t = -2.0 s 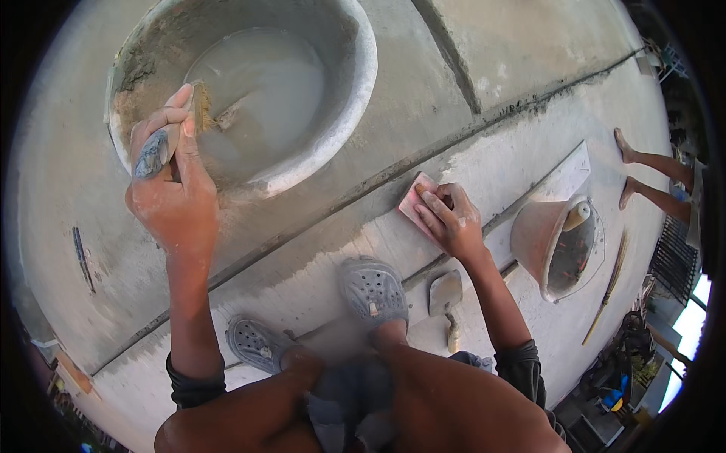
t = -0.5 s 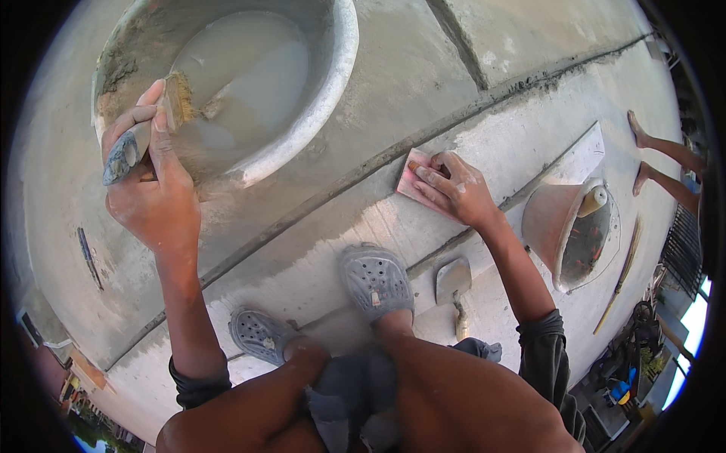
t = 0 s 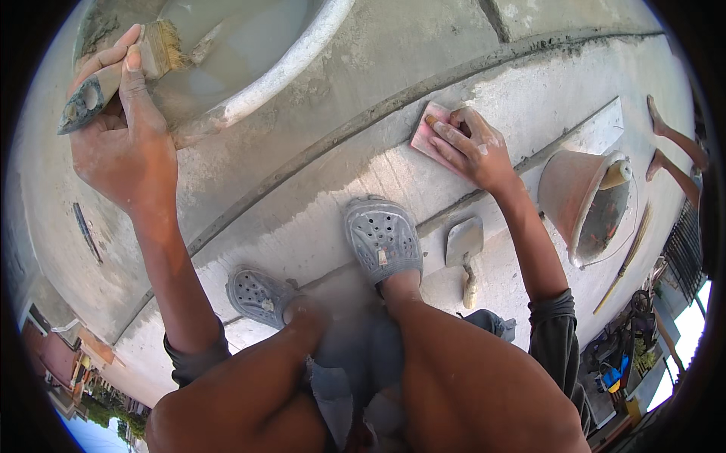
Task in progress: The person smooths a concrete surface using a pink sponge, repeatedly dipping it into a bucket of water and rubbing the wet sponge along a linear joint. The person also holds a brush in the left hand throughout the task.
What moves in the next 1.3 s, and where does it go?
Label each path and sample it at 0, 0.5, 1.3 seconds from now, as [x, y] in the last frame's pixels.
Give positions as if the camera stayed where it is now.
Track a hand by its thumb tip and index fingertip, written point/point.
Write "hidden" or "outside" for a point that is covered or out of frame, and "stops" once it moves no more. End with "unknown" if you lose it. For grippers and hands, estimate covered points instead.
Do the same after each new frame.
pink rectangular sponge float: [436, 136] [418, 155] [409, 180]
left hand: [132, 56]/[133, 47] [133, 53]/[141, 34] [141, 56]/[140, 43]
right hand: [437, 146]/[435, 130] [421, 162]/[416, 147] [410, 184]/[402, 166]

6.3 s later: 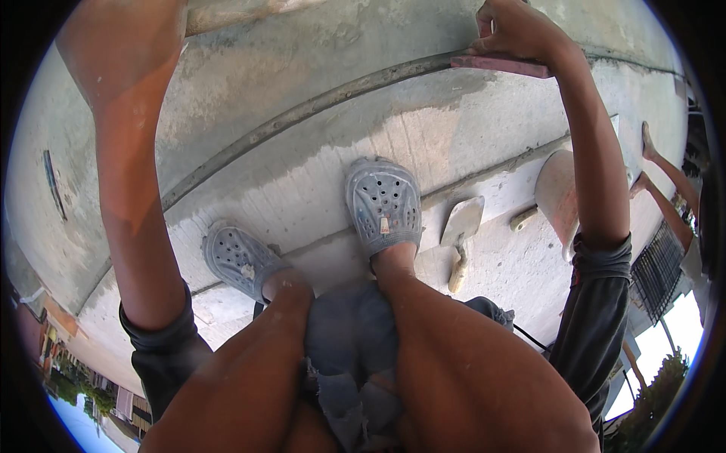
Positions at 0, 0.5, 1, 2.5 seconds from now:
pink rectangular sponge float: [500, 66] [500, 69] [474, 81] [540, 124]
right hand: [484, 52]/[500, 44] [488, 51]/[501, 44] [456, 56]/[469, 44] [535, 67]/[505, 69]

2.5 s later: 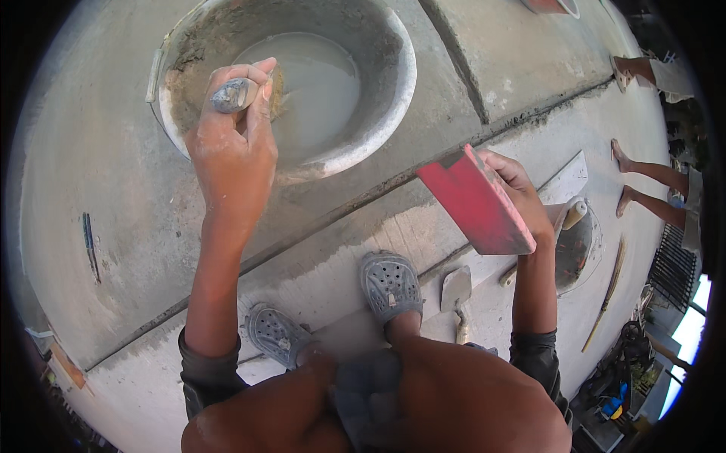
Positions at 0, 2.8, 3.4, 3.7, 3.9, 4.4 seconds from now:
pink rectangular sponge float: [476, 204] [454, 214] [420, 222] [421, 212] [425, 195] [419, 241]
paintbrush with worn blue handle: [247, 93] [235, 92] [232, 89] [229, 87] [228, 85] [235, 90]
left hand: [256, 87]/[259, 82] [253, 83]/[251, 75] [252, 82]/[250, 69] [242, 79]/[243, 66] [245, 84]/[246, 70] [251, 79]/[253, 76]
right hand: [464, 167]/[448, 172] [456, 214]/[458, 196] [425, 227]/[426, 208] [425, 220]/[426, 201] [424, 211]/[425, 189] [420, 242]/[417, 224]

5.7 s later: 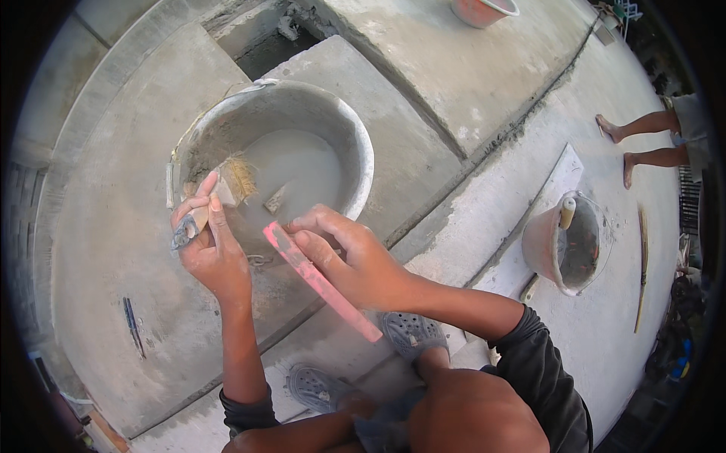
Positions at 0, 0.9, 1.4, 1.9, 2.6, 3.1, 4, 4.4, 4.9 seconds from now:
pink rectangular sponge float: [321, 282] [416, 224] [416, 224] [426, 208] [437, 206] [482, 185] [449, 250] [475, 200] [466, 211]
paintbrush with worn blue handle: [213, 204] hidden hidden hidden hidden [222, 187] [231, 206] stops
right hand: [305, 234]/[298, 229] [402, 224]/[402, 219] [403, 222]/[410, 209] [411, 207]/[417, 197] [427, 198]/[432, 189] [468, 172]/[474, 162] [452, 225]/[430, 224] [472, 193]/[473, 179] [464, 206]/[464, 187]

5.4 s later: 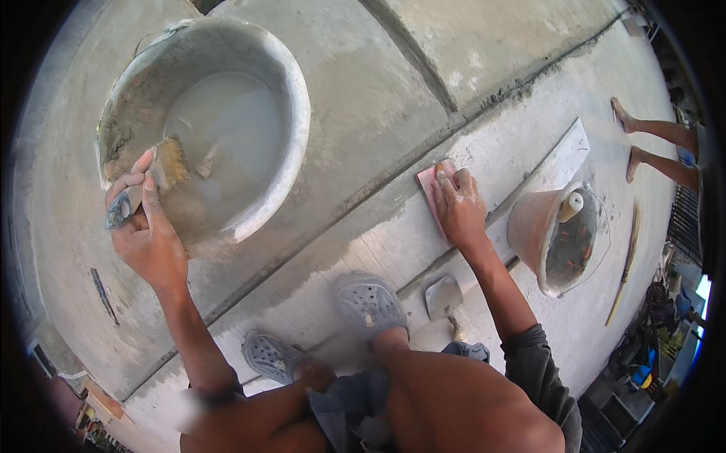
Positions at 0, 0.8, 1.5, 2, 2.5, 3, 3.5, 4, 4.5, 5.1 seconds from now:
pink rectangular sponge float: [436, 198] [440, 212] [481, 158] [487, 146] [478, 164] [295, 157] [191, 147] [356, 237] [523, 138] [497, 106]
paintbrush with worn blue handle: [147, 185] [147, 186] [148, 183] [149, 180] [147, 183] [130, 231] [144, 238] [149, 171] [145, 165] hidden
left hand: [146, 178]/[143, 172] [144, 179]/[144, 175] [148, 177]/[148, 172] [148, 176]/[146, 172] [147, 177]/[148, 171] [130, 242]/[115, 247] [149, 238]/[135, 251] [151, 165]/[154, 163] [147, 159]/[149, 146] [145, 161]/[141, 155]
right hand: [440, 186]/[440, 169] [442, 197]/[444, 184] [483, 138]/[487, 131] [491, 129]/[493, 126] [485, 144]/[488, 140] [286, 91]/[267, 95] [186, 104]/[186, 109] [342, 184]/[319, 171] [504, 125]/[503, 120] [481, 101]/[479, 99]

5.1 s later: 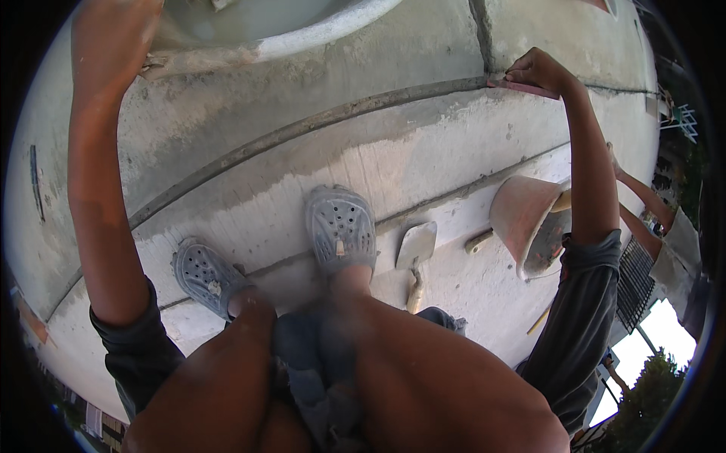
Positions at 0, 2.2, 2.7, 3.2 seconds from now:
pink rectangular sponge float: [524, 88] [493, 89] [484, 95] [471, 93]
right hand: [512, 77]/[509, 75] [471, 76]/[491, 60] [464, 80]/[488, 67] [456, 73]/[478, 58]

